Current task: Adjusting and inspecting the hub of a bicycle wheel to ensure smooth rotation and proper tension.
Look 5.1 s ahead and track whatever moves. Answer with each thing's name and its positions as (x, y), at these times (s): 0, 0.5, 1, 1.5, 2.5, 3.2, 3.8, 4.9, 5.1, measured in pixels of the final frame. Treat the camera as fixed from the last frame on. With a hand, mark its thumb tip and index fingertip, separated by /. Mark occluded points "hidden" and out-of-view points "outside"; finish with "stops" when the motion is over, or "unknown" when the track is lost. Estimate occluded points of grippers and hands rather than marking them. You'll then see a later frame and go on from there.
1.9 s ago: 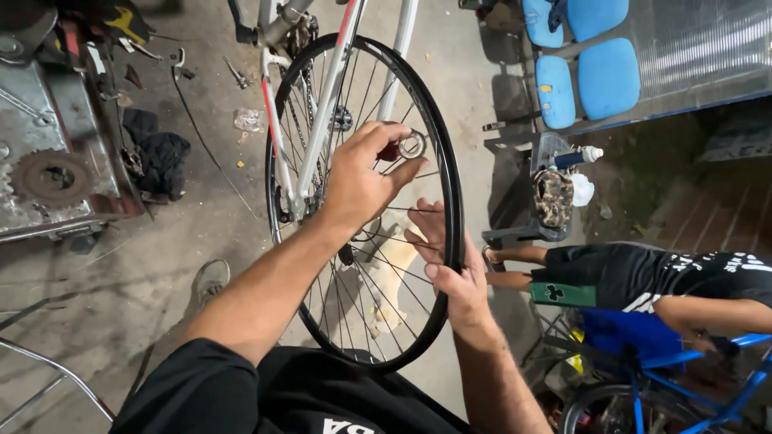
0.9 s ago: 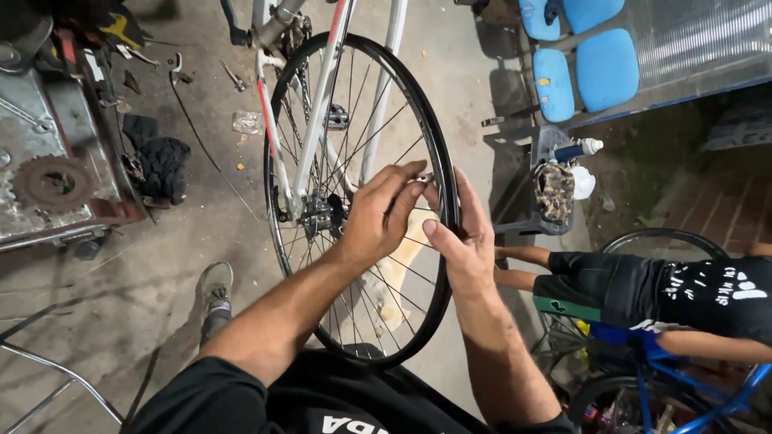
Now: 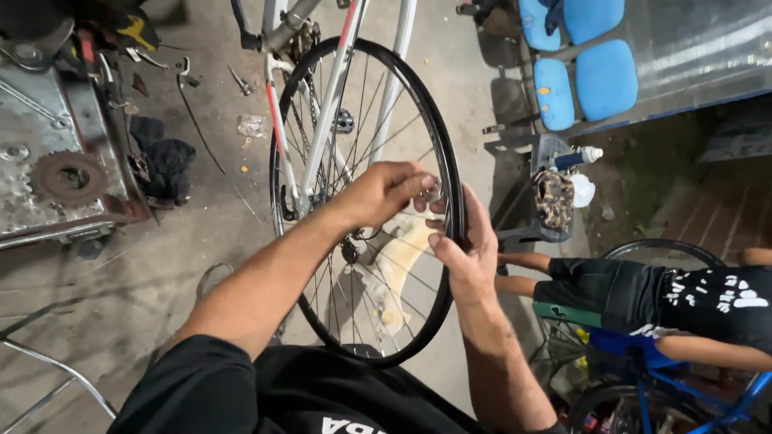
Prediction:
round silver spoke wrench: (429, 192) (431, 197) (413, 218) (411, 226) (416, 165) (425, 177) (427, 178) (410, 145) (415, 150)
black spoked bicycle wheel: (365, 201) (366, 205) (365, 229) (365, 217) (372, 195) (373, 200) (369, 198) (371, 200) (373, 204)
left hand: (432, 177)/(432, 196) (429, 197)/(410, 195) (416, 236)/(414, 215) (415, 258)/(409, 242) (428, 184)/(416, 156) (432, 185)/(431, 172) (440, 186)/(439, 180) (430, 160)/(412, 143) (437, 167)/(417, 139)
right hand: (428, 240)/(460, 185) (424, 253)/(451, 193) (422, 262)/(432, 205) (430, 219)/(422, 171) (420, 222)/(425, 168) (423, 232)/(441, 163) (425, 231)/(455, 178) (423, 265)/(435, 201) (421, 275)/(435, 209)

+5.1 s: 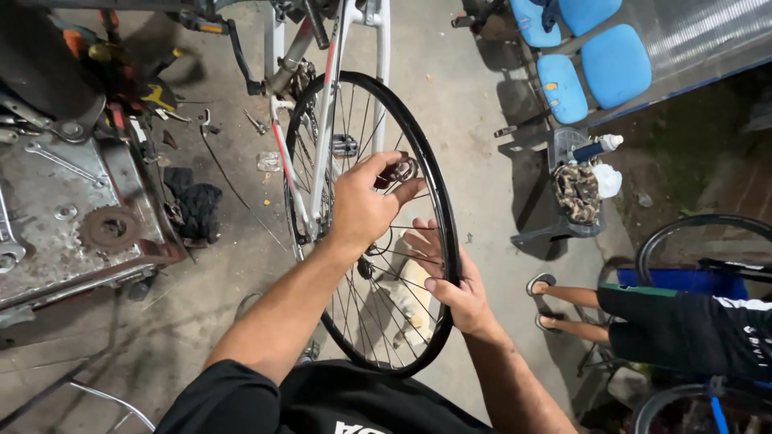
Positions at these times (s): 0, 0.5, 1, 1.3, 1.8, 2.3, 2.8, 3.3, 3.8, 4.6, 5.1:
round silver spoke wrench: (404, 169) (408, 183) (411, 201) (410, 207) (410, 197) (415, 217) (401, 165) (392, 183) (420, 201) (421, 214) (390, 204)
left hand: (427, 182)/(405, 159) (417, 201)/(416, 187) (407, 208)/(408, 197) (411, 196)/(415, 196) (417, 197)/(418, 179) (426, 247)/(419, 210) (409, 182)/(405, 160) (401, 188)/(396, 185) (420, 194)/(424, 189) (428, 202)/(421, 217) (398, 229)/(394, 211)
right hand: (424, 285)/(430, 221) (414, 282)/(430, 217) (413, 257)/(428, 182) (419, 258)/(435, 197) (419, 245)/(435, 190) (419, 273)/(439, 212) (424, 299)/(428, 228) (421, 303)/(426, 232) (419, 253)/(439, 200) (423, 256)/(444, 216) (419, 256)/(439, 221)

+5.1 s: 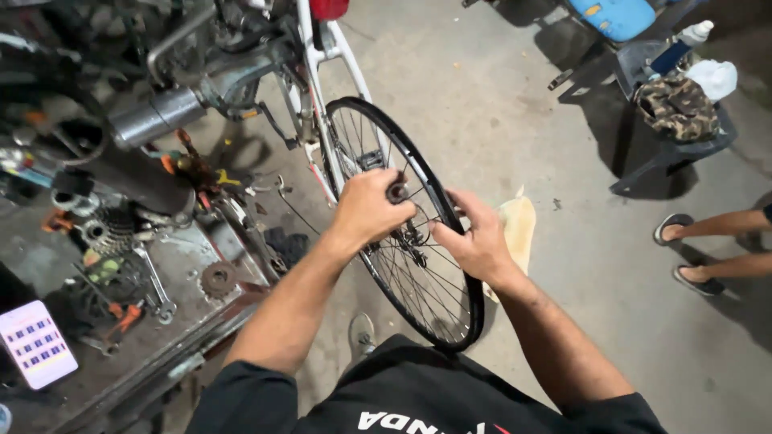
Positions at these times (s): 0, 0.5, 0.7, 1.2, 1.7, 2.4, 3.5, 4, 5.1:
round silver spoke wrench: (397, 192) (341, 320) (358, 333) (329, 209) (334, 103) stops
black spoked bicycle wheel: (402, 224) (399, 230) (399, 230) (397, 232) (395, 231) (380, 249) (388, 237) (384, 243) (423, 173)
left hand: (409, 210)/(404, 197) (348, 325)/(342, 317) (361, 342)/(355, 337) (331, 220)/(327, 217) (331, 109)/(333, 102) (337, 104)/(332, 103) stops
right hand: (425, 226)/(434, 190) (473, 408)/(470, 399) (453, 387)/(467, 354) (441, 348)/(442, 337) (434, 347)/(453, 331) (443, 377)/(447, 352) (447, 367)/(449, 339) (455, 384)/(445, 342) (454, 286)/(470, 255)

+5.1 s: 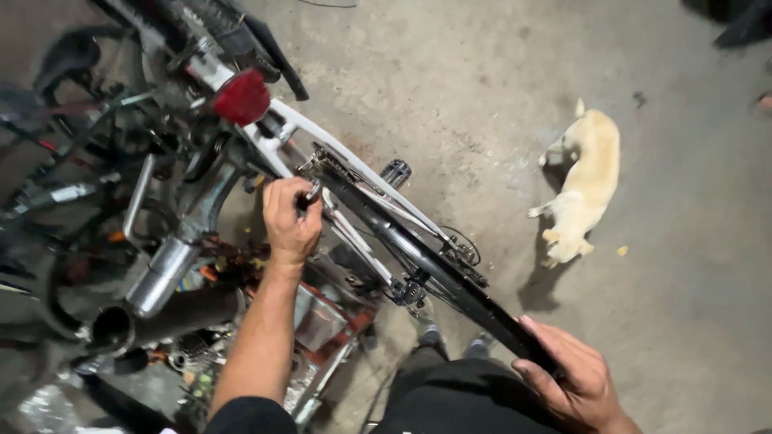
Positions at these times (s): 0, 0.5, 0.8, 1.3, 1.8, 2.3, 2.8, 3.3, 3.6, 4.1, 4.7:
round silver spoke wrench: (312, 190) (312, 248) (373, 280) (433, 289) (436, 287) (436, 275) (432, 276) (429, 277) (409, 247) (449, 297) (444, 295)
black spoked bicycle wheel: (432, 268) (410, 276) (384, 304) (389, 300) (414, 264) (391, 286) (396, 279) (400, 283) (389, 305) (396, 293) (402, 291)
left hand: (313, 194)/(310, 192) (337, 252)/(312, 237) (397, 285)/(360, 259) (452, 295)/(423, 284) (458, 291)/(427, 287) (442, 283)/(433, 273) (438, 283)/(438, 269) (422, 269)/(429, 267) (423, 271)/(408, 239) (469, 309)/(440, 288) (459, 306)/(449, 289)
right hand: (518, 366)/(527, 322) (553, 335)/(534, 282) (410, 295)/(392, 246) (458, 329)/(444, 275) (508, 296)/(493, 255) (465, 320)/(445, 234) (472, 299)/(462, 237) (471, 306)/(463, 240) (454, 318)/(433, 249) (480, 310)/(446, 249) (478, 304)/(468, 247)

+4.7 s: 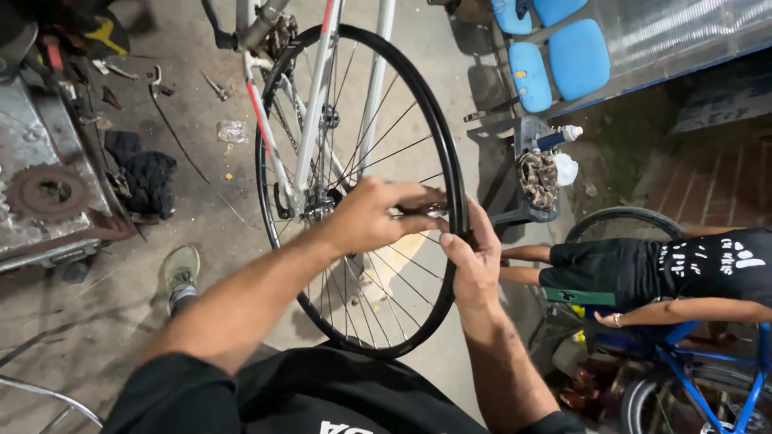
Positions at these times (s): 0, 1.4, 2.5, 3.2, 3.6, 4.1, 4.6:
round silver spoke wrench: (432, 210) (430, 199) (432, 210) (418, 188) (426, 179) (428, 183) (429, 188)
left hand: (441, 225)/(440, 208) (444, 208)/(441, 194) (437, 199)/(440, 193) (421, 206)/(418, 171) (422, 197)/(430, 179) (428, 196)/(434, 180) (438, 193)/(428, 195)
right hand: (442, 237)/(458, 191) (438, 235)/(451, 189) (436, 244)/(462, 209) (435, 221)/(435, 196) (427, 222)/(442, 171) (430, 230)/(453, 169) (429, 223)/(448, 180)

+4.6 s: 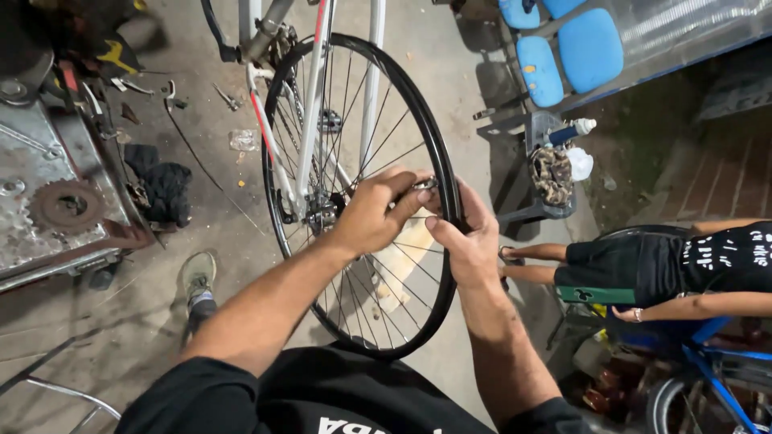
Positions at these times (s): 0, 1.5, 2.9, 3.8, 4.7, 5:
round silver spoke wrench: (423, 186) (420, 167) (401, 163) (394, 146) (319, 87) (348, 42)
black spoked bicycle wheel: (362, 197) (366, 194) (380, 208) (382, 201) (402, 205) (402, 205)
left hand: (432, 191)/(424, 193) (428, 176)/(427, 170) (405, 173)/(400, 163) (404, 155)/(390, 156) (325, 96)/(323, 88) (337, 45)/(345, 42)
right hand: (426, 221)/(445, 178) (420, 207)/(435, 149) (420, 239)/(427, 193) (421, 255)/(428, 205) (334, 403)/(335, 384) (312, 387)/(307, 392)

